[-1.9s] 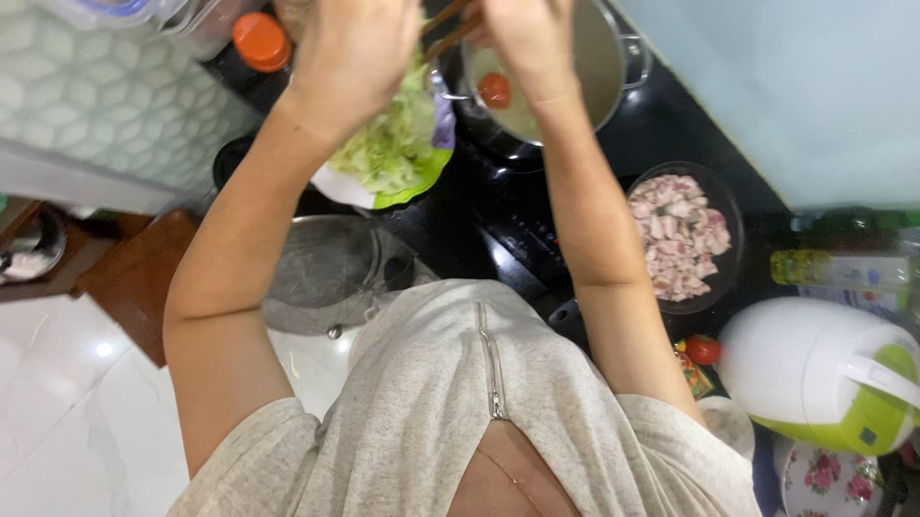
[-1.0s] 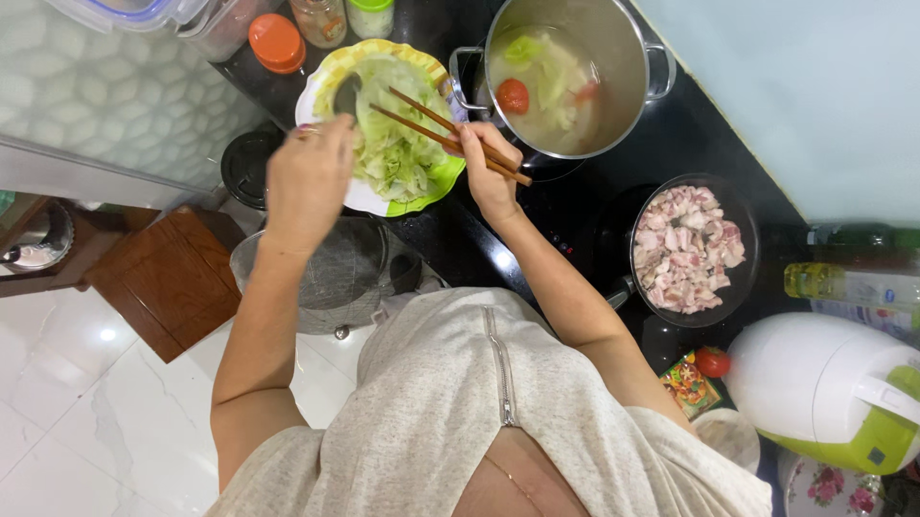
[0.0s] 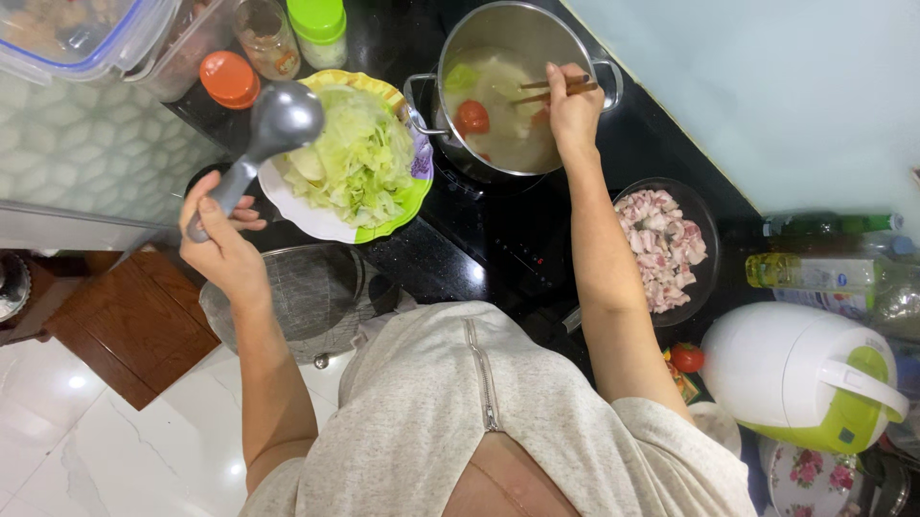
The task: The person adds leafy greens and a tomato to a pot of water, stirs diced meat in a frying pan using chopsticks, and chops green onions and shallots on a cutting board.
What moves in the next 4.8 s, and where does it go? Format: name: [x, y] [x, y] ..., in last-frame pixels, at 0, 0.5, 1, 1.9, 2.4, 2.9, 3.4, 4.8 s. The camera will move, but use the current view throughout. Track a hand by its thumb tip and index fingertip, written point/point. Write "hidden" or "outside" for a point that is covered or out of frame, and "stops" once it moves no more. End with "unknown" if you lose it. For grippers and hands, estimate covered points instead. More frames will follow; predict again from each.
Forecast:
wooden chopsticks: [558, 89] [610, 88] [587, 109] [502, 98] [566, 61] [554, 75] [603, 104] [422, 211]
metal ladle: [263, 141] [245, 137] [263, 117] [268, 118] [267, 125] [262, 133] stops
cooked cabbage leaf: [461, 78] [461, 78] hidden hidden [495, 64] [481, 59] [503, 90] [359, 252]
left hand: [207, 198]/[219, 175] [224, 200]/[220, 177] [246, 175]/[239, 154] [248, 187]/[219, 166] [232, 199]/[190, 181] [224, 232]/[204, 219] [309, 254]/[300, 257] [342, 247]/[320, 241]
right hand: [551, 68]/[549, 82] [626, 64]/[610, 72] [634, 88]/[601, 98] [498, 80]/[496, 87] [572, 37]/[565, 49] [559, 50]/[555, 60] [618, 80]/[609, 91] [420, 211]/[418, 205]

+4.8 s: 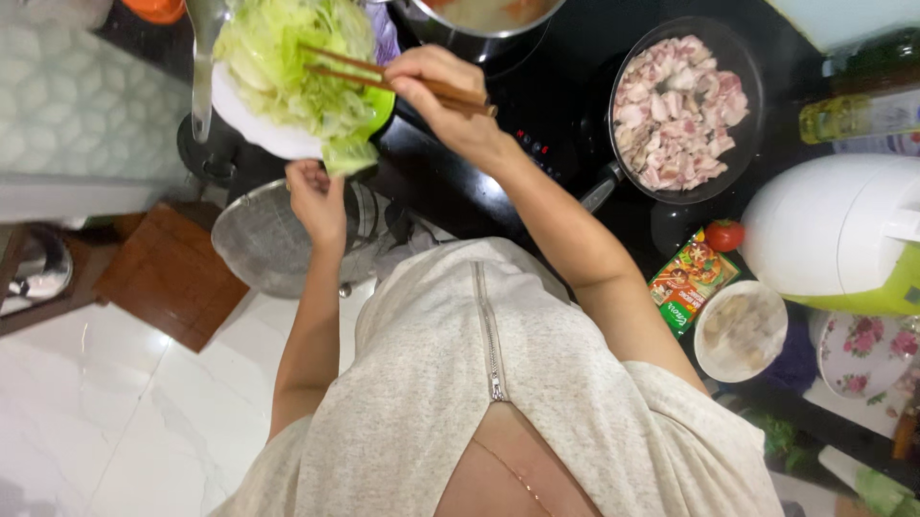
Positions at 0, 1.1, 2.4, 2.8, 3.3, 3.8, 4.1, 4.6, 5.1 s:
wooden chopsticks: [400, 82] [666, 180] [763, 89] [768, 197] [753, 143] [720, 150] [757, 188] [727, 139] [709, 146]
left hand: [338, 164]/[313, 161] [567, 236]/[565, 186] [579, 234]/[579, 180] [577, 233]/[575, 179] [576, 231]/[573, 177] [577, 232]/[578, 177] [574, 231]/[569, 177] [570, 230]/[564, 177] [566, 226]/[557, 174]
right hand: [398, 81]/[394, 75] [669, 201]/[674, 191] [757, 83]/[746, 85] [736, 199]/[731, 191] [738, 140]/[735, 135] [716, 148]/[708, 146] [752, 177]/[739, 182] [727, 133]/[721, 129] [700, 144]/[691, 139]

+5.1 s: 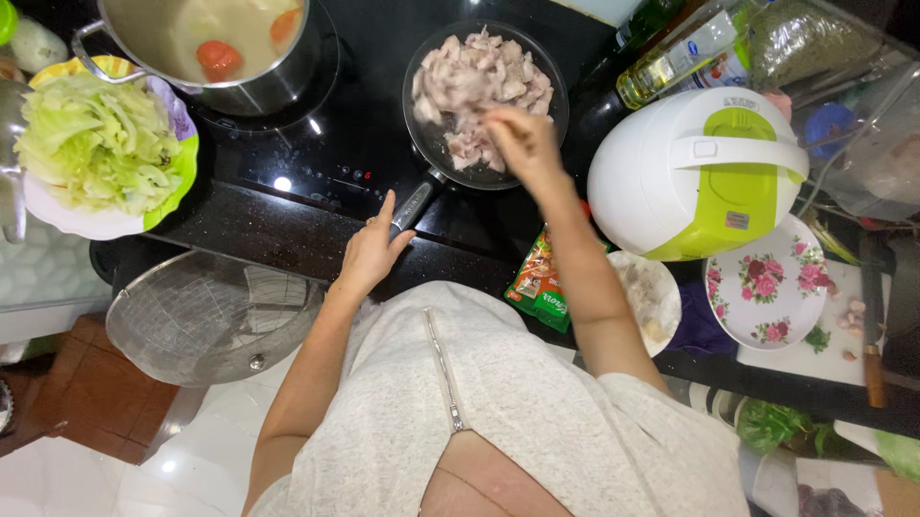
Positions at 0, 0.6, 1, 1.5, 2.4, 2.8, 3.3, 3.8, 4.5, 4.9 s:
wooden chopsticks: [500, 122] [547, 121] [484, 163] [546, 131] [553, 147] [510, 180] [509, 155] [512, 120] [554, 89] [489, 136]
black frying pan with diced meat: [484, 105] [483, 98] [487, 103] [483, 103] [464, 102] [464, 107] [476, 115] [495, 104] stops
left hand: [411, 235]/[387, 190] [410, 229]/[385, 186] [411, 231]/[387, 184] [405, 231]/[383, 185] [385, 224]/[366, 175] [380, 221]/[365, 172] [387, 218]/[373, 169] [398, 205]/[388, 157] [391, 208]/[380, 160] [388, 207]/[377, 157]
right hand: [491, 123]/[481, 121] [536, 127]/[531, 125] [479, 169]/[473, 162] [538, 131]/[535, 128] [549, 138]/[542, 143] [486, 168]/[484, 165] [500, 155]/[502, 147] [509, 123]/[504, 116] [545, 81]/[542, 92] [473, 139]/[470, 142]

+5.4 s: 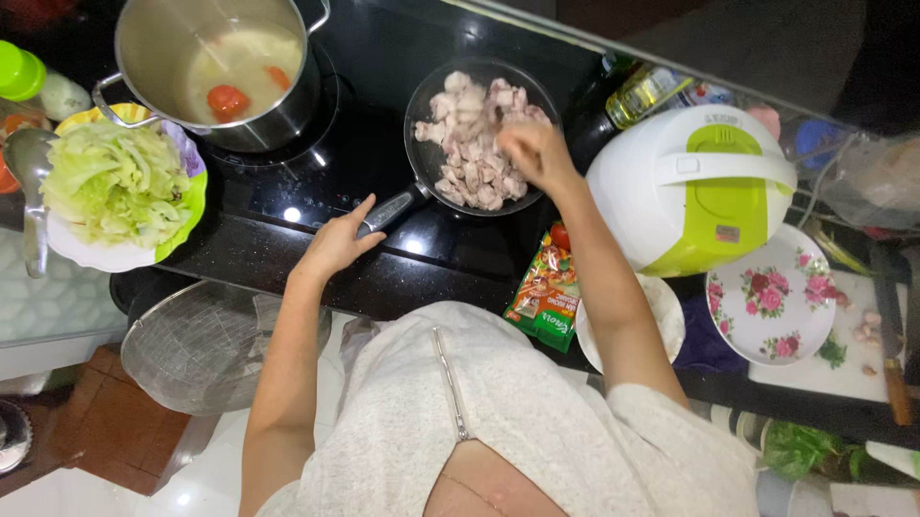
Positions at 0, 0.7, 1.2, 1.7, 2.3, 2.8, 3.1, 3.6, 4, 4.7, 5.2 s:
wooden chopsticks: [509, 132] [489, 168] [485, 168] [487, 170] [518, 192] [505, 180] [517, 151] [507, 142] [480, 154] [483, 159] [428, 197]
black frying pan with diced meat: [482, 136] [467, 129] [467, 129] [467, 129] [467, 129] [467, 129] [467, 129] [478, 130] [474, 128] [459, 139] [447, 140]
left hand: [382, 237]/[368, 190] [348, 230]/[345, 207] [336, 219]/[342, 196] [341, 218]/[345, 205] [347, 222]/[353, 207] [361, 223]/[365, 213] [379, 223]/[365, 207] [403, 250]/[394, 212] [403, 251]/[389, 207] [386, 254]/[378, 204] [375, 261]/[366, 220]
right hand: [510, 133]/[515, 140] [485, 174]/[483, 170] [485, 178]/[482, 174] [486, 182]/[485, 177] [506, 194]/[502, 186] [498, 180]/[493, 169] [511, 151]/[509, 144] [506, 131]/[499, 125] [460, 152]/[455, 144] [481, 154]/[481, 142] [422, 195]/[421, 191]

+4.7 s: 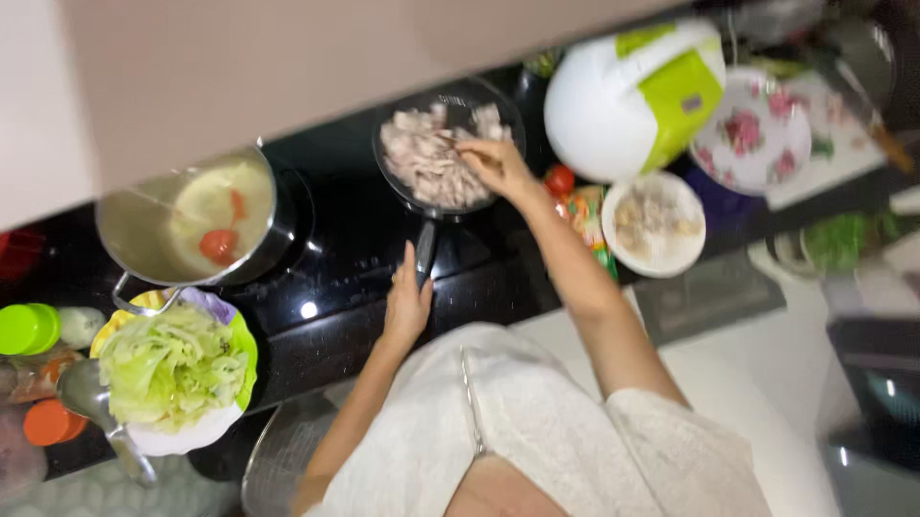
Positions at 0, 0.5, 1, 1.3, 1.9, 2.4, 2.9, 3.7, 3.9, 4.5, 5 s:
wooden chopsticks: [474, 152] [443, 210] [495, 150] [466, 165] [485, 174] [463, 168] [452, 164] [442, 132] [434, 136] [441, 176] [457, 182]
black frying pan with diced meat: [447, 146] [434, 152] [434, 154] [432, 156] [429, 178] [445, 182] [441, 179] [440, 164] [432, 165] [424, 154] [428, 156]
left hand: [431, 279]/[403, 238] [424, 289]/[397, 257] [417, 293]/[392, 259] [418, 290]/[392, 258] [417, 291]/[391, 257] [424, 290]/[397, 258] [423, 281]/[396, 250] [420, 286]/[392, 253] [416, 287]/[386, 255] [406, 289]/[372, 251] [403, 287]/[381, 255]
right hand: [470, 149]/[465, 138] [437, 212]/[435, 208] [481, 153]/[473, 148] [461, 164]/[456, 163] [471, 174]/[465, 171] [446, 158]/[442, 153] [448, 160]/[447, 162] [423, 118]/[417, 116] [445, 109]/[443, 109] [439, 190]/[429, 178] [443, 176]/[440, 174]

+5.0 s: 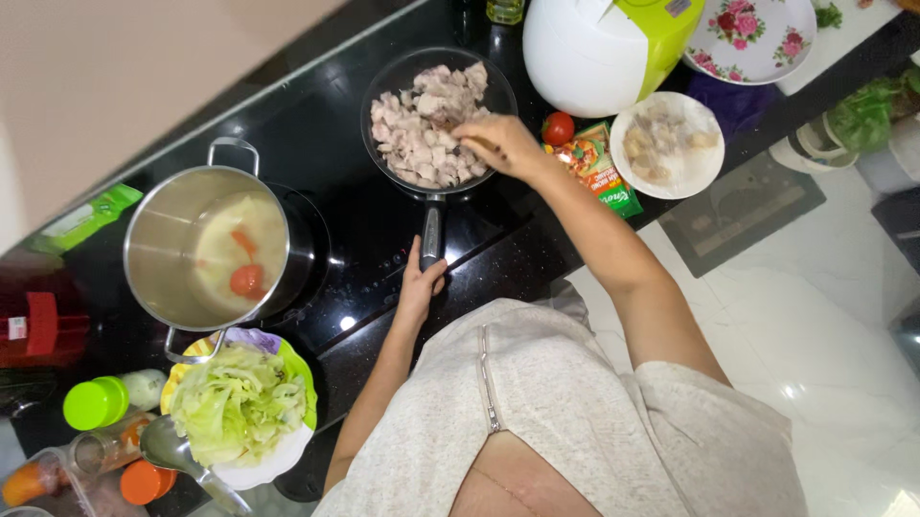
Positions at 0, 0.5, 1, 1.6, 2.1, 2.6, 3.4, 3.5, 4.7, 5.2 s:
wooden chopsticks: [474, 141] [483, 105] [474, 153] [473, 125] [464, 175] [495, 200] [787, 101] [773, 90] [805, 14] [805, 14]
black frying pan with diced meat: [437, 122] [421, 124] [416, 120] [408, 117] [404, 114] [411, 133] [411, 133] [411, 133] hidden hidden
left hand: [444, 262]/[415, 235] [430, 269]/[401, 241] [423, 269]/[389, 239] [415, 269]/[380, 240] [418, 270]/[388, 237] [413, 262]/[369, 232] [686, 207]/[698, 178] [717, 175]/[732, 146] [885, 56]/[888, 24] [894, 20]/outside
right hand: [458, 139]/[455, 138] [468, 108]/[463, 100] [463, 145]/[456, 149] [491, 132]/[486, 125] [458, 179]/[453, 165] [494, 203]/[490, 189] [791, 141]/[808, 124] [784, 124]/[794, 106] outside outside

